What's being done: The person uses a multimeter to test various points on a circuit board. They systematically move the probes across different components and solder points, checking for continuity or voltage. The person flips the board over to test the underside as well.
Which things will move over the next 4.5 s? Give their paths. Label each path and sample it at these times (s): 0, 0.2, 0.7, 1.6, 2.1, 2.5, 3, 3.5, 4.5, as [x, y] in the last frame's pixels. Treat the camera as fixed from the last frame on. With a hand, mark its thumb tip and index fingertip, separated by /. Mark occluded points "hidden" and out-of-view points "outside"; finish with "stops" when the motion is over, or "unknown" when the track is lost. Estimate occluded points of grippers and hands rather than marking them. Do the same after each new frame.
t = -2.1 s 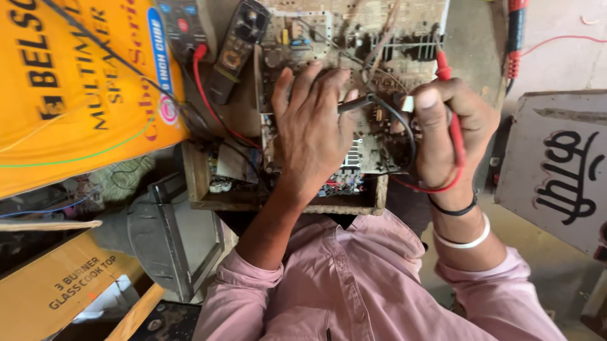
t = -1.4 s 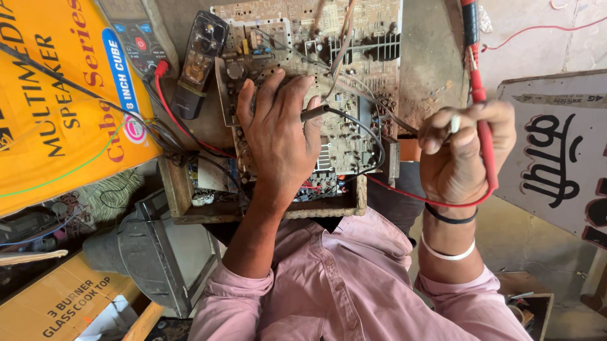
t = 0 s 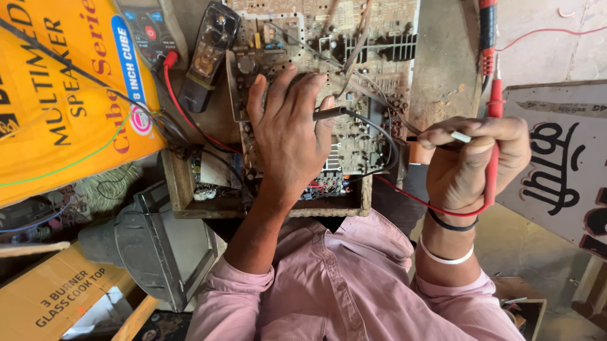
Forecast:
red multimeter probe: [493, 140] [485, 138] [474, 141] [421, 111] [389, 112] [394, 113] [388, 105] [371, 103] [382, 83]
white wire connector plug: [461, 136] [446, 138] [438, 143] [372, 115] hidden hidden hidden hidden hidden
left hand: [327, 99]/[319, 79] [328, 100]/[318, 78] [324, 100]/[317, 78] [335, 106]/[320, 77] [329, 104]/[313, 72] [325, 102]/[305, 70] [328, 102]/[304, 70] [327, 103]/[305, 68] [327, 104]/[310, 66]
right hand: [476, 145]/[475, 133] [468, 146]/[464, 136] [444, 144]/[449, 137] [379, 115]/[384, 113] [365, 128]/[369, 114] [364, 122]/[377, 115] [364, 118]/[372, 110] [345, 108]/[352, 103] [352, 117]/[361, 104]

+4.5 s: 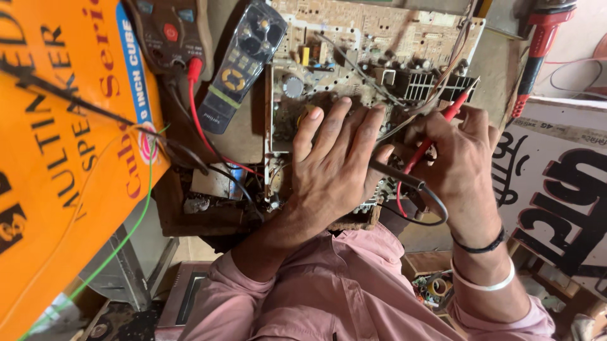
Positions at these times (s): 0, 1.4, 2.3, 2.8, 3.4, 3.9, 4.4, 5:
large circuit board: [365, 104] [365, 104] [403, 165] [399, 118] [363, 94] [361, 99] stops
red multimeter probe: [438, 127] [459, 215] outside [594, 208] [519, 173] [476, 186] [441, 197] [443, 191]
black multimeter probe: [384, 170] [170, 301] [194, 206] [232, 217] [234, 137] [226, 133] [241, 143] [240, 139]
left hand: [389, 147]/[377, 104] [169, 269]/[170, 238] [243, 172]/[220, 123] [261, 179]/[258, 142] [265, 122]/[248, 70] [263, 122]/[256, 78] [269, 122]/[264, 83] [269, 120]/[263, 85]
right hand: [396, 154]/[411, 144] [400, 222]/[439, 200] outside/[582, 240] outside/[582, 153] [527, 160]/[570, 95] [471, 181]/[476, 139] [420, 169]/[423, 159] [420, 163]/[426, 152]

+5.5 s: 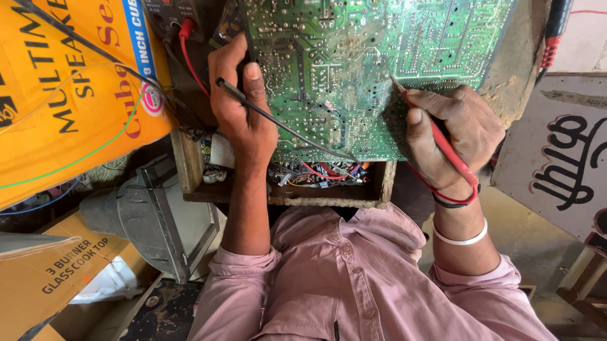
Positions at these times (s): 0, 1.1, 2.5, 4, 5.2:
black multimeter probe: [229, 88] [226, 86] [227, 89] [226, 92] [347, 159]
left hand: [251, 69]/[248, 38] [249, 65]/[245, 36] [249, 64]/[247, 37] [247, 65]/[243, 37] [380, 137]/[366, 114]

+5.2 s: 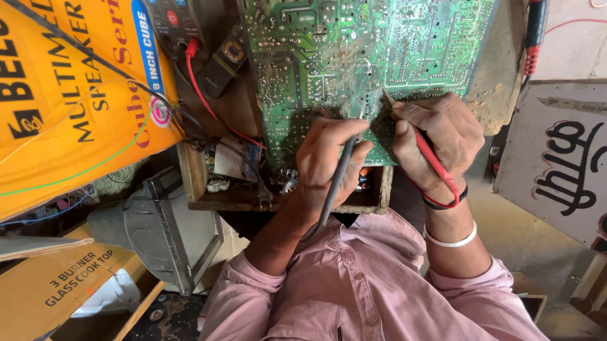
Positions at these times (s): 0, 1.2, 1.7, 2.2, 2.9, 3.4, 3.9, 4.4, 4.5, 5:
black multimeter probe: [343, 163] [355, 151] stops
left hand: [374, 142]/[359, 120] [368, 123]/[379, 112] [360, 124]/[378, 109] [362, 124]/[377, 110] stops

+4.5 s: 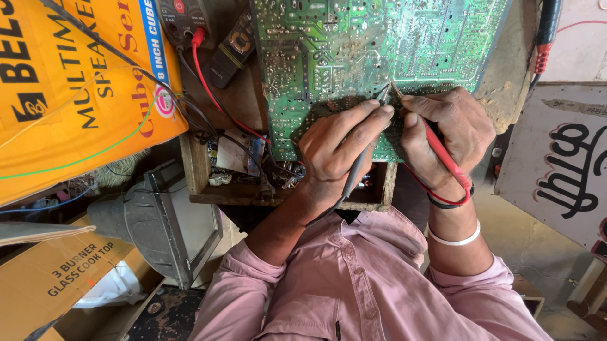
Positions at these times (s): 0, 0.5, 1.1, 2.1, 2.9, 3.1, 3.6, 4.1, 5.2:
red multimeter probe: [432, 139] [432, 139] [432, 139] [433, 139] [435, 139] [451, 144] [447, 143] [467, 161] [463, 149]
right hand: [406, 110]/[412, 102] [405, 110]/[412, 102] [405, 111]/[412, 103] [408, 111]/[412, 102] [413, 110]/[416, 104] [426, 110]/[429, 105] [426, 111]/[431, 106] [446, 125]/[440, 123] [445, 112]/[448, 110]

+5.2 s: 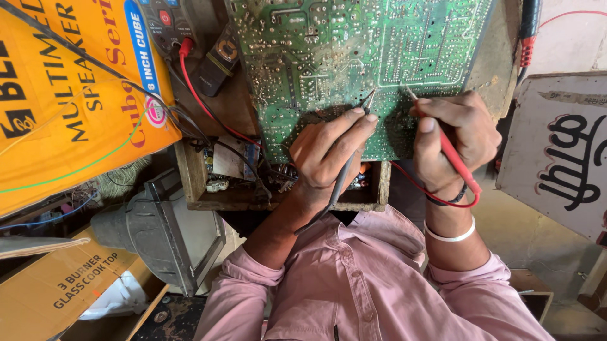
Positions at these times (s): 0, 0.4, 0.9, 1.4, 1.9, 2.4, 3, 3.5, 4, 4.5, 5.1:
red multimeter probe: [446, 144] [437, 134] [435, 135] [422, 135] [420, 132] [441, 152] [456, 148] [348, 234] [322, 211] stops
black multimeter probe: [349, 156] [349, 155] [349, 154] [348, 154] [348, 152] [346, 150] [226, 167] [218, 144] [229, 152] [213, 169] [233, 132]
left hand: [361, 123]/[372, 118] [361, 123]/[371, 116] [362, 124]/[371, 116] [361, 123]/[370, 116] [360, 122]/[370, 112] [362, 119]/[370, 108] [247, 142]/[237, 131] [232, 130]/[222, 113] [240, 131]/[229, 117] [225, 142]/[231, 132] [248, 91]/[248, 72]
right hand: [426, 109]/[429, 106] [415, 102]/[423, 97] [410, 102]/[418, 97] [396, 109]/[404, 100] [395, 109]/[400, 99] [412, 124]/[410, 120] [431, 122]/[420, 119] [330, 229]/[328, 219] [318, 182]/[320, 169] [334, 225]/[330, 220] [412, 107]/[416, 109]

